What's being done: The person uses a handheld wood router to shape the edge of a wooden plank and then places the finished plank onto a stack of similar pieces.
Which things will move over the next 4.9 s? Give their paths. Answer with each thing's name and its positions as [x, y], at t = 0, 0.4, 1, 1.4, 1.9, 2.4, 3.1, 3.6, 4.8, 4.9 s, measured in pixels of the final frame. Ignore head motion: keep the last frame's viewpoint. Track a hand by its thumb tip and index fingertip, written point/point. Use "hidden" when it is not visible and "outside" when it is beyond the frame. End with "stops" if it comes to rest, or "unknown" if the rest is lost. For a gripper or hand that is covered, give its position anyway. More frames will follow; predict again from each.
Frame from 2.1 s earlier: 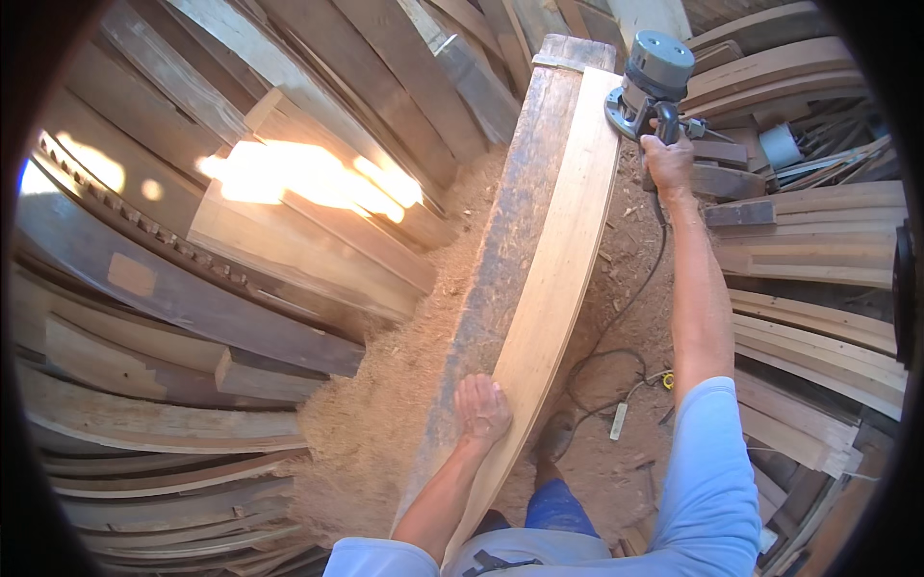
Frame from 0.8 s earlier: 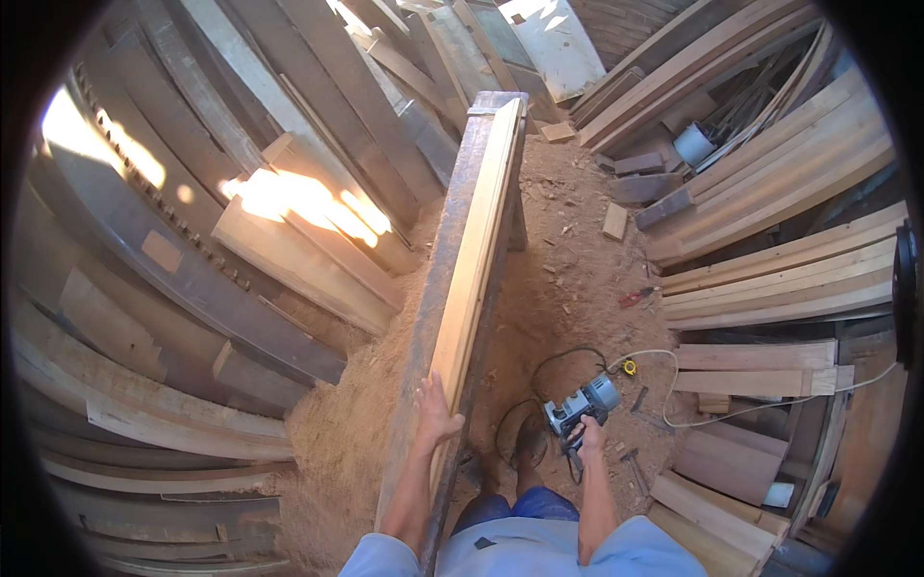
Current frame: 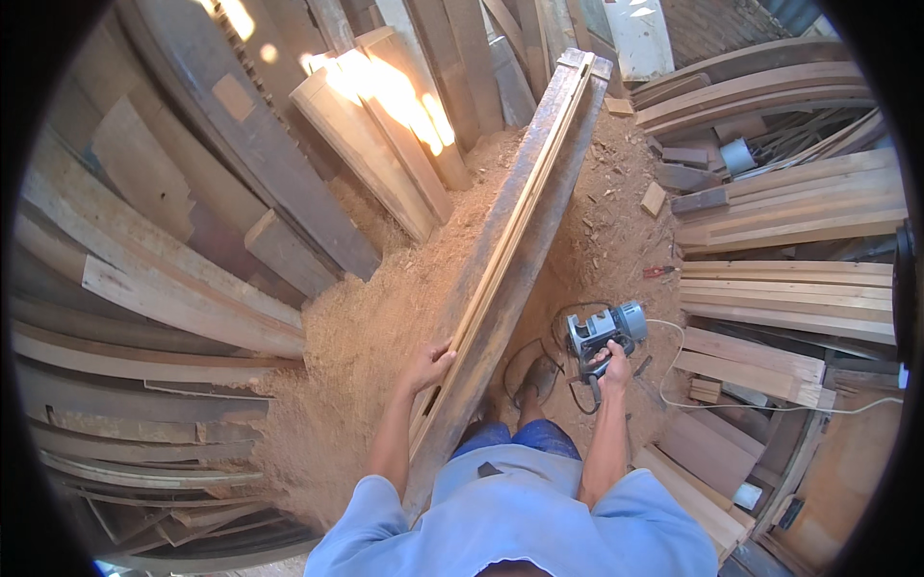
handheld wood router: [606, 332] [601, 339] [570, 365] [573, 390] [562, 423] [531, 458] [504, 493] [512, 525] [459, 570] [461, 572]
long grooved wooden plank: [476, 310] [467, 335] [437, 388] [412, 424] [404, 439] [398, 464] [396, 462] [390, 475] [388, 496] [395, 494]
left hand: [455, 355]/[454, 342] [447, 380]/[446, 364] [410, 480]/[393, 455] [399, 479]/[385, 466] [397, 478]/[388, 465] [378, 506]/[379, 499] [364, 549]/[353, 534] [365, 548]/[352, 538] [376, 549]/[364, 527] [383, 550]/[369, 526]
right hand: [611, 339]/[610, 350] [607, 353]/[605, 361] [581, 367]/[582, 376] [582, 390]/[584, 397] [568, 423]/[569, 431] [541, 457]/[543, 466] [512, 494]/[515, 500] [516, 524]/[518, 530] [464, 574]/outside [466, 576]/outside

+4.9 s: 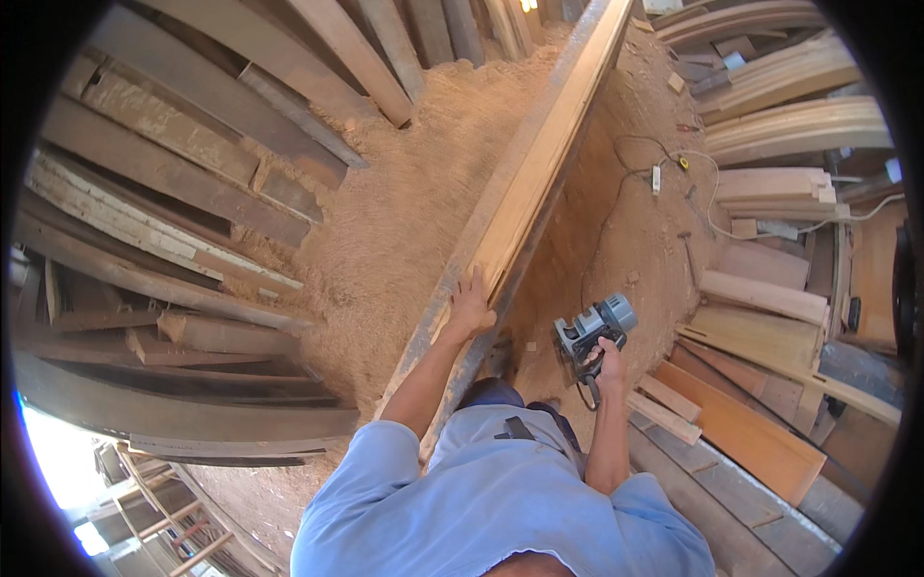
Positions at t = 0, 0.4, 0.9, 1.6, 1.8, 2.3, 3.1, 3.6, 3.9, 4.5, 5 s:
handheld wood router: [595, 330] [602, 334] [587, 304] [532, 321] [522, 323] [524, 315] [556, 241] [572, 205] [581, 180] [601, 144] [613, 113]
long grooved wooden plank: [531, 176] [546, 182] [539, 194] [542, 203] [537, 201] [541, 192] [552, 170] [564, 150] [560, 145] [548, 173] [559, 156]
left hand: [488, 313]/[475, 267] [498, 298]/[483, 264] [472, 292]/[464, 284] [477, 285]/[472, 274] [474, 283]/[467, 272] [473, 284]/[467, 275] [491, 273]/[481, 270] [507, 244]/[497, 242] [514, 226]/[503, 224] [530, 200]/[520, 201] [540, 180]/[531, 183]
right hand: [601, 337]/[601, 345] [596, 356]/[602, 353] [573, 360]/[580, 344] [479, 380]/[497, 365] [465, 381]/[482, 367] [465, 368]/[478, 364] [503, 297]/[516, 292] [525, 259]/[535, 254] [536, 232]/[545, 228] [561, 191]/[569, 188] [578, 154]/[583, 153]

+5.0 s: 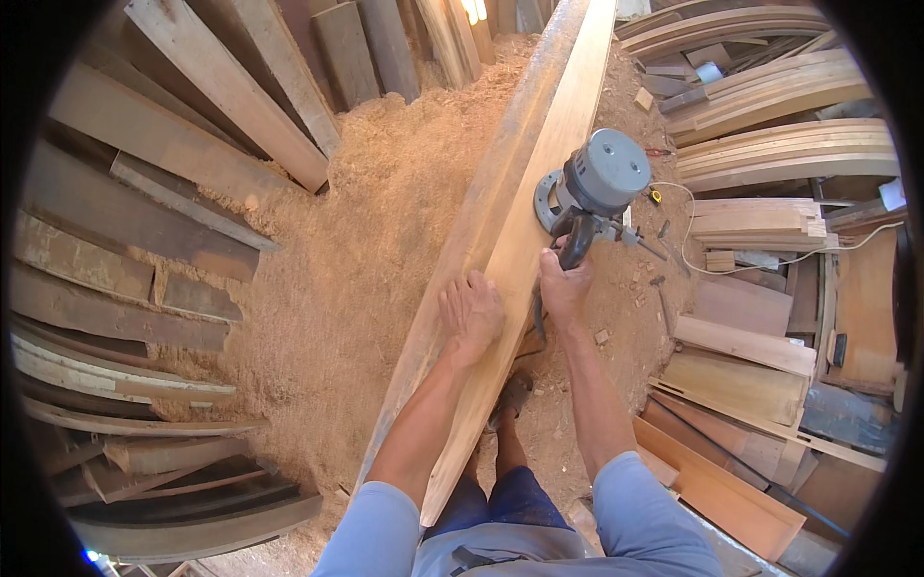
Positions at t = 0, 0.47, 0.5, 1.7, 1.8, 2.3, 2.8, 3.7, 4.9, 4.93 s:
handheld wood router: [596, 186] [605, 137] [606, 134] [615, 65] [619, 60] [618, 37] [620, 23] outside outside outside
long grooved wooden plank: [517, 248] [529, 218] [530, 215] [554, 143] [557, 136] [563, 109] [566, 100] [586, 54] stops
left hand: [491, 286]/[478, 288] [506, 244]/[492, 248] [507, 240]/[494, 244] [538, 156]/[526, 157] [541, 150]/[530, 150] [551, 118]/[540, 118] [548, 115]/[538, 115] [577, 52]/[570, 52] [575, 44]/[570, 43] [574, 43]/[569, 42]
right hand: [545, 250]/[551, 246] [560, 199]/[564, 197] [560, 196]/[565, 194] [583, 114]/[587, 112] [585, 108]/[590, 106] [591, 76]/[596, 74] [594, 57]/[599, 55] [607, 28]/[611, 26] [616, 5]/[618, 3] [619, 4]/[620, 3]

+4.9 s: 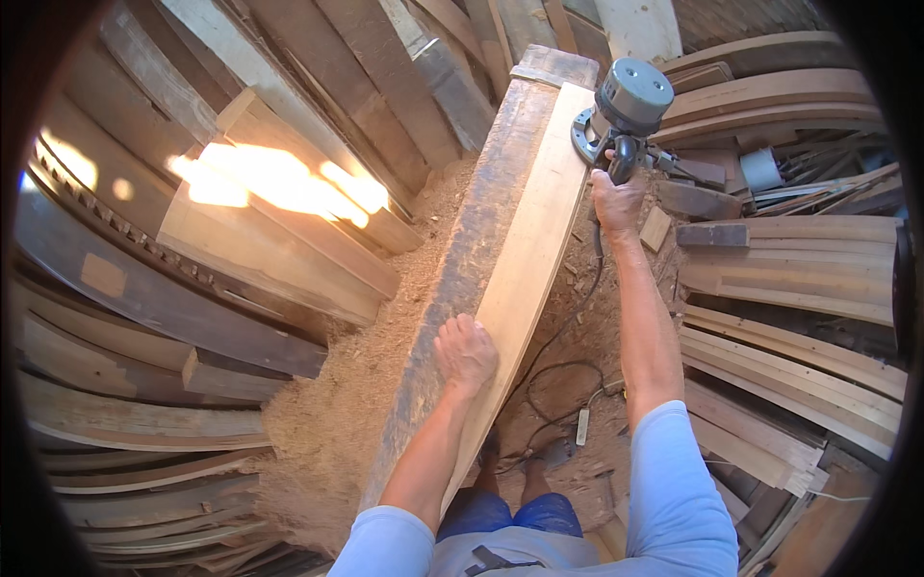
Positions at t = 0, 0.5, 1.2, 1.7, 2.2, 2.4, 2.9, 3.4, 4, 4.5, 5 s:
handheld wood router: [624, 113] [663, 227] [606, 326] [603, 338] stops
long grooved wooden plank: [510, 310] [494, 323] [464, 372] [455, 380] [467, 396] [467, 396] [438, 441] [417, 469] [429, 497] [477, 528] outside
left hand: [479, 328]/[470, 327] [467, 323]/[461, 327] [454, 324]/[449, 331] [450, 315]/[442, 322] [489, 363]/[455, 332] [479, 433]/[444, 404] [426, 482]/[418, 445] [406, 518]/[402, 489] [396, 562]/[399, 539] outside/[439, 553] outside/[466, 570]
right hand: [598, 169]/[605, 156] [655, 240]/[656, 239] [622, 319]/[620, 322] [600, 363]/[595, 361] [574, 446]/[573, 447] [559, 476]/[558, 476] [537, 474]/[544, 460] [493, 478]/[501, 462] [460, 465]/[448, 462] [505, 508]/[470, 503] outside

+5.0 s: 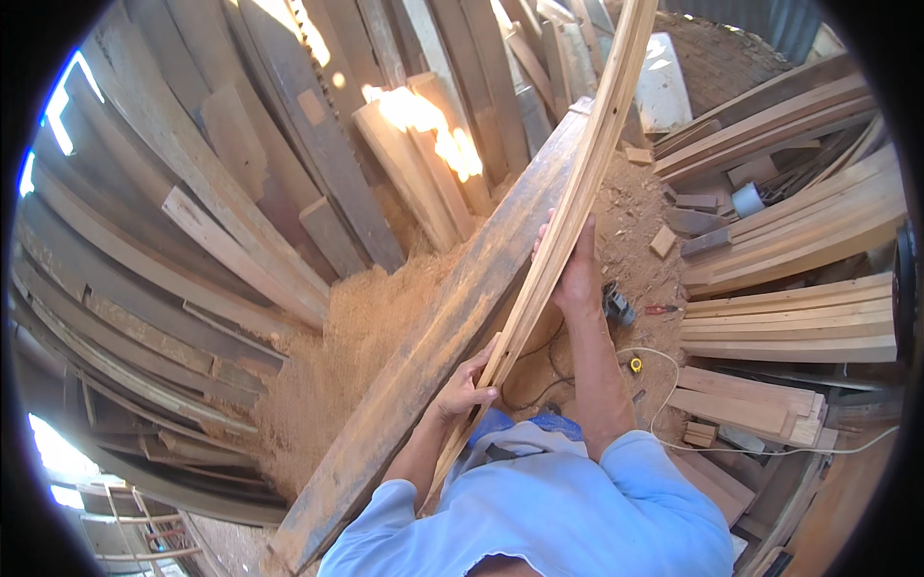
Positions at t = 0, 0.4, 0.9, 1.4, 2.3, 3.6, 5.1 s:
long grooved wooden plank: [552, 263] [577, 223] [569, 208] [651, 234] [780, 335] hidden hidden
left hand: [497, 398]/[501, 339] [498, 393]/[503, 323] [463, 410]/[471, 337] [454, 432]/[481, 360] [497, 448]/[543, 390] outside [612, 540]/[627, 525]
right hand: [594, 219]/[553, 214] [582, 227]/[555, 217] [511, 308]/[489, 276] [536, 371]/[495, 340] [562, 476]/[675, 444] unknown

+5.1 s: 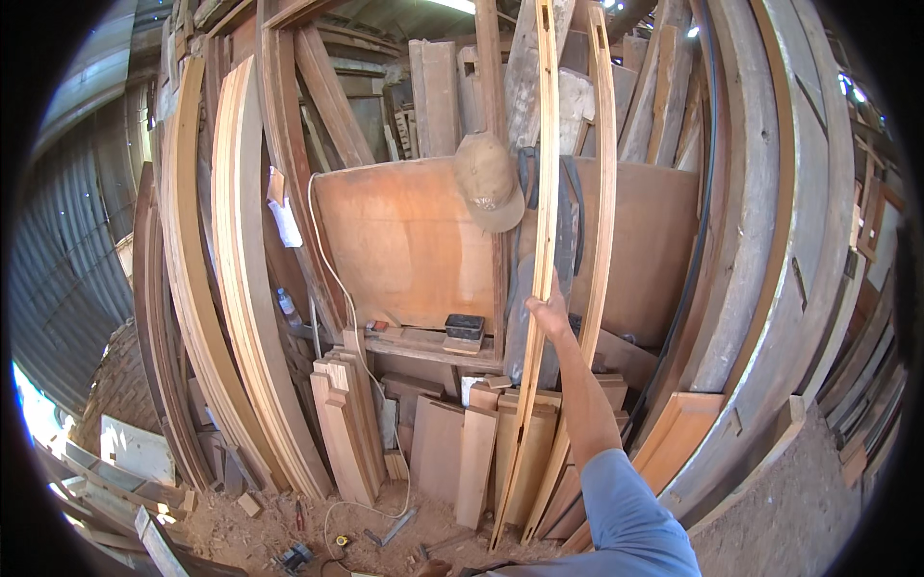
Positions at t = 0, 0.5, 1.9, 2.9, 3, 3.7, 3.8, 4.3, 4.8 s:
long grooved wooden plank: [543, 281] [547, 276] [554, 315] stops
long grooved wooden plank: [602, 267] [602, 267] [594, 285] [618, 278] [607, 279] [387, 395] [364, 430] hidden hidden
left hand: [463, 541]/[453, 529] [469, 543]/[459, 533] [480, 576]/[472, 569] [543, 466]/[529, 448] [542, 455]/[526, 435] [452, 521]/[458, 486] [444, 556]/[442, 514] outside unknown
right hand: [529, 302]/[553, 267] [532, 313]/[561, 281] [586, 318]/[607, 303] [603, 385]/[601, 372] [595, 387]/[594, 373] [502, 552]/[482, 521] [486, 559]/[479, 547] outside outside

